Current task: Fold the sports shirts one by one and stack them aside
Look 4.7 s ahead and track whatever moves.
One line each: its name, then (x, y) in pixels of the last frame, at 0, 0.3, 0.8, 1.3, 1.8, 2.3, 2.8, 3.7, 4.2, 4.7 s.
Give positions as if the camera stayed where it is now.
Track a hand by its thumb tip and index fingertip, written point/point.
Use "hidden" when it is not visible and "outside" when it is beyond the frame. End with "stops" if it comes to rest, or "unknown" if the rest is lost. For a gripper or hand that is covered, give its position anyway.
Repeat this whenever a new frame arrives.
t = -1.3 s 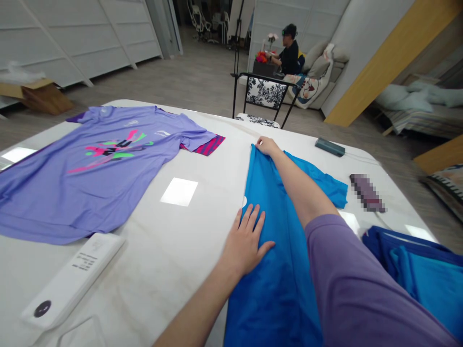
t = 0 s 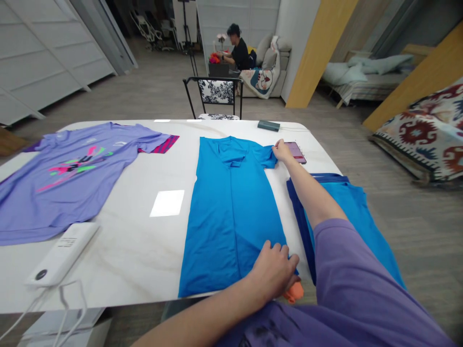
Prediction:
bright blue sports shirt: (233, 202) (233, 206) (209, 202) (214, 201) (216, 192) (215, 186) (214, 192) (194, 225) (203, 238) (149, 323)
left hand: (302, 281)/(292, 264) (295, 271)/(291, 259) (221, 270)/(232, 265) (209, 260)/(216, 244) (217, 266)/(222, 233) (220, 261)/(222, 231) (218, 268)/(225, 234) (192, 301)/(196, 270) (177, 315)/(196, 306) (142, 297)/(155, 281)
right hand: (273, 148)/(274, 145) (270, 151)/(273, 143) (220, 126)/(220, 115) (234, 136)/(233, 135) (231, 139)/(234, 138) (227, 136)/(229, 135) (213, 145)/(214, 141) (228, 276)/(222, 242) (250, 305)/(237, 296) (234, 279)/(232, 261)

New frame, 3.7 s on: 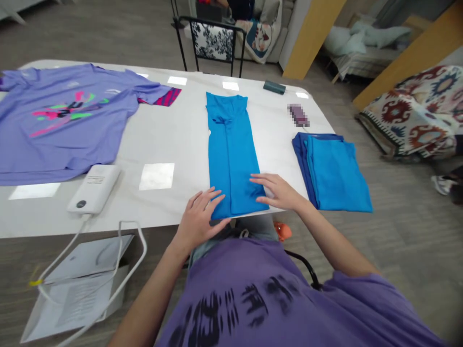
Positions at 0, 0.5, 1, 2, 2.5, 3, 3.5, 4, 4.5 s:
bright blue sports shirt: (233, 152) (235, 162) (240, 174) (233, 158) (250, 129) (413, 111) (339, 177) (337, 178) (342, 174)
left hand: (227, 216)/(227, 197) (215, 227)/(229, 221) (215, 185)/(219, 179) (219, 123)/(209, 123) (245, 92)/(228, 86) outside (340, 150)/(333, 134) (341, 198)/(332, 169) (139, 154)/(129, 148)
right hand: (255, 198)/(246, 178) (269, 221)/(258, 216) (281, 175)/(271, 173) (247, 126)/(257, 128) (276, 101)/(281, 101) outside (365, 146)/(371, 139) (347, 163)/(347, 149) unknown

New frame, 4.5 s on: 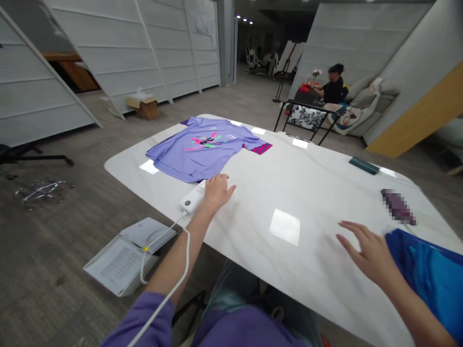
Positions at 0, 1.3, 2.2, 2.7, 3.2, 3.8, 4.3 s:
lavender printed sports shirt: (203, 145) (211, 144) (303, 213) (297, 219) (296, 218) (302, 216) (306, 217)
left hand: (234, 186)/(230, 179) (218, 152)/(221, 149) (296, 244)/(298, 227) (266, 254)/(279, 228) (264, 253)/(269, 228) (252, 267)/(255, 252) (247, 262)/(246, 256)

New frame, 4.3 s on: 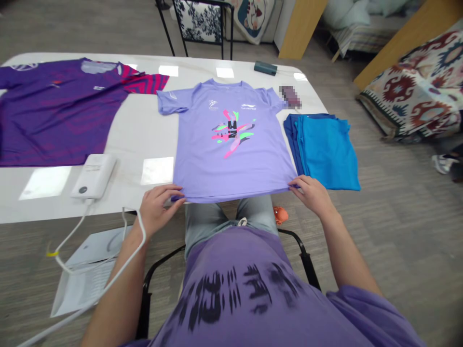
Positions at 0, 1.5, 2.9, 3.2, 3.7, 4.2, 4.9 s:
lavender printed sports shirt: (231, 140) (223, 151) (222, 141) (221, 140) (218, 138) (204, 140) (203, 139)
left hand: (183, 198)/(182, 195) (174, 97)/(160, 91) (186, 183)/(174, 165) (186, 183)/(174, 165) (174, 181)/(159, 172) (167, 193)/(162, 199) (173, 185)/(170, 186)
right hand: (291, 188)/(290, 186) (250, 95)/(264, 89) (267, 171)/(269, 158) (267, 171)/(270, 159) (279, 165)/(278, 157) (160, 119)/(165, 120) (140, 78)/(143, 80)

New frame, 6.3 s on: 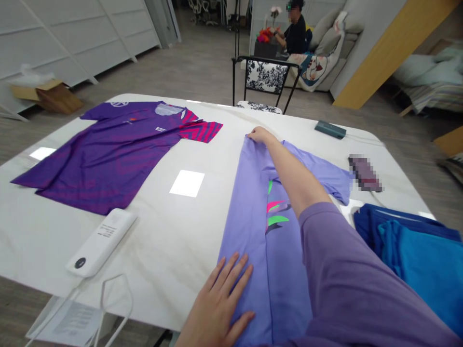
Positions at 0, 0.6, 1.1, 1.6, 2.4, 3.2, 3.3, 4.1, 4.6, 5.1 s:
lavender printed sports shirt: (273, 220) (272, 218) (269, 214) (269, 211) (269, 222) (269, 219) (269, 220) (255, 215) (255, 220) (255, 215)
left hand: (247, 310)/(257, 269) (246, 309)/(254, 267) (244, 303)/(251, 259) (243, 308)/(250, 256) outside outside outside (242, 295)/(235, 281) (242, 297)/(241, 302) (239, 305)/(240, 296)
right hand: (248, 138)/(250, 139) (249, 134)/(251, 137) (249, 129)/(254, 129) (242, 141)/(245, 134) (338, 170)/(345, 166) (346, 157)/(348, 150) (344, 147)/(345, 141) (258, 161)/(269, 160) (286, 150)/(288, 148) (285, 146)/(285, 143)

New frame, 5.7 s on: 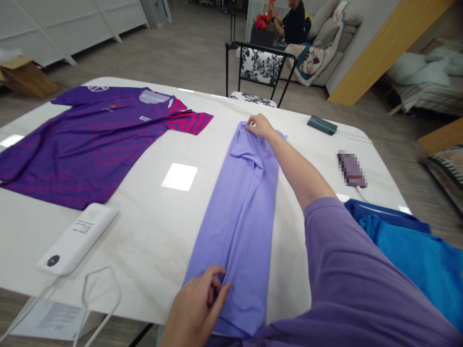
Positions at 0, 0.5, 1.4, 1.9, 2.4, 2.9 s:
lavender printed sports shirt: (242, 212) (240, 213) (239, 233) outside (250, 211) (247, 210)
left hand: (227, 287)/(227, 276) (222, 288)/(224, 273) (179, 340)/(195, 319) outside (226, 157)/(223, 149) (246, 183)/(243, 168)
right hand: (247, 129)/(248, 127) (246, 157)/(250, 154) outside/(247, 327) outside (295, 171)/(292, 167) (256, 180)/(262, 167)

